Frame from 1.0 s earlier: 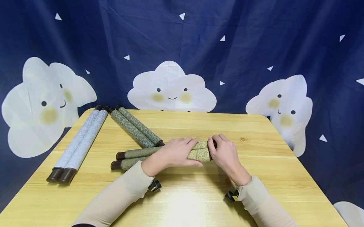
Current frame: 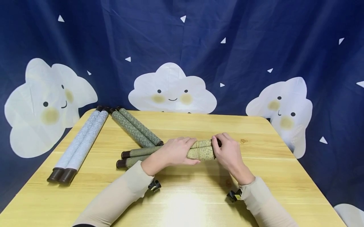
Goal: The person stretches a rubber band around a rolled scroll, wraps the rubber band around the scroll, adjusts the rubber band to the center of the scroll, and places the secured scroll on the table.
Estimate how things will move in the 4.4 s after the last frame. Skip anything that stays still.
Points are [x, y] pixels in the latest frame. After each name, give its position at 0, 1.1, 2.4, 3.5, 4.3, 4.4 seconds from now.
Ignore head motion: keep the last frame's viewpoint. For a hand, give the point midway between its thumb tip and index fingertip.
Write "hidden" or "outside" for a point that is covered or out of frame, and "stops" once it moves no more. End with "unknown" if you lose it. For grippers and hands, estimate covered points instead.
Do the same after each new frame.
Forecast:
thin tan rubber band: [198, 150] [197, 150] [196, 150] [194, 151] stops

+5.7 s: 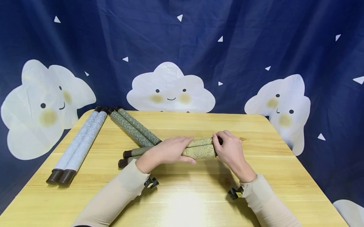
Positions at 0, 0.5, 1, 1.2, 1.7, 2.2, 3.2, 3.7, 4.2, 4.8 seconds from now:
thin tan rubber band: [186, 151] [186, 151] [185, 150] [185, 150] [183, 151] [182, 151] [179, 152] stops
left hand: [194, 150] [188, 151] [187, 151] [192, 149] [186, 151] [182, 153] [181, 151] [178, 153] [181, 152] [176, 152]

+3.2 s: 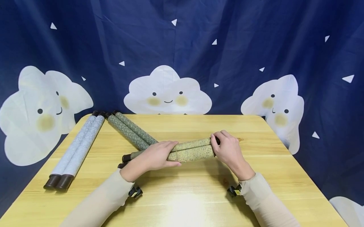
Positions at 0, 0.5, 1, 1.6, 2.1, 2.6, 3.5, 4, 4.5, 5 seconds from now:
thin tan rubber band: [176, 154] [175, 154] [175, 154] [174, 154] [173, 154] [172, 154] [170, 155] stops
left hand: [179, 153] [175, 154] [178, 153] [173, 154] [177, 153] [173, 154] [171, 155] [173, 154] [170, 156] [169, 158]

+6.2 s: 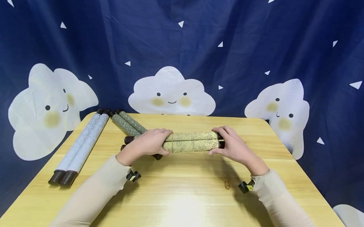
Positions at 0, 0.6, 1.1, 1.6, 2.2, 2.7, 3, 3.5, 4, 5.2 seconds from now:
yellow-green patterned scroll: [174, 143] [177, 132] [180, 125] [184, 122] [186, 123] [187, 127] stops
thin tan rubber band: [172, 143] [176, 132] [179, 125] [183, 122] [186, 123] [188, 127] stops
left hand: [170, 144] [174, 133] [176, 125] [180, 122] [183, 123] [185, 129] [185, 130] [183, 130] [182, 129] [184, 140]
right hand: [210, 142] [212, 132] [213, 127] [214, 124] [214, 125] [214, 128] [214, 130] [213, 129] [219, 130] [241, 142]

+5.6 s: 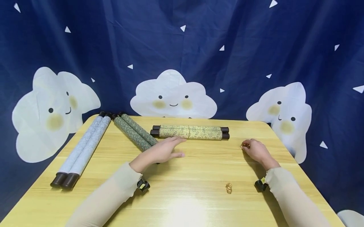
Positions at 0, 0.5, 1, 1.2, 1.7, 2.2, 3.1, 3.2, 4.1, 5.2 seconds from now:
thin tan rubber band: [243, 147] [240, 147] [227, 146] [220, 146] [204, 150] [195, 153] [189, 156] [189, 156] [192, 150] [190, 158]
left hand: [184, 147] [182, 151] [185, 149] [186, 149] [187, 149] [188, 151] [187, 159] [186, 159] [183, 157] [187, 158]
right hand: [242, 146] [241, 145] [226, 143] [218, 144] [202, 148] [193, 152] [187, 156] [187, 156] [199, 147] [190, 155]

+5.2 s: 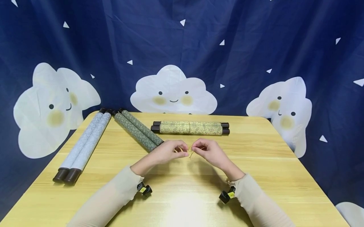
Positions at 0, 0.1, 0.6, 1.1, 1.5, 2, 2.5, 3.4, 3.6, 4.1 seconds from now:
thin tan rubber band: [191, 153] [189, 154] [189, 154] [193, 146] [193, 150] [190, 154] [193, 147] [206, 142] [208, 143] [210, 141]
left hand: [188, 154] [188, 154] [185, 154] [180, 150] [182, 152] [189, 157] [183, 149] [182, 150] [174, 148] [155, 142]
right hand: [191, 150] [190, 151] [190, 152] [203, 145] [198, 146] [190, 154] [201, 147] [203, 141] [206, 139] [208, 137]

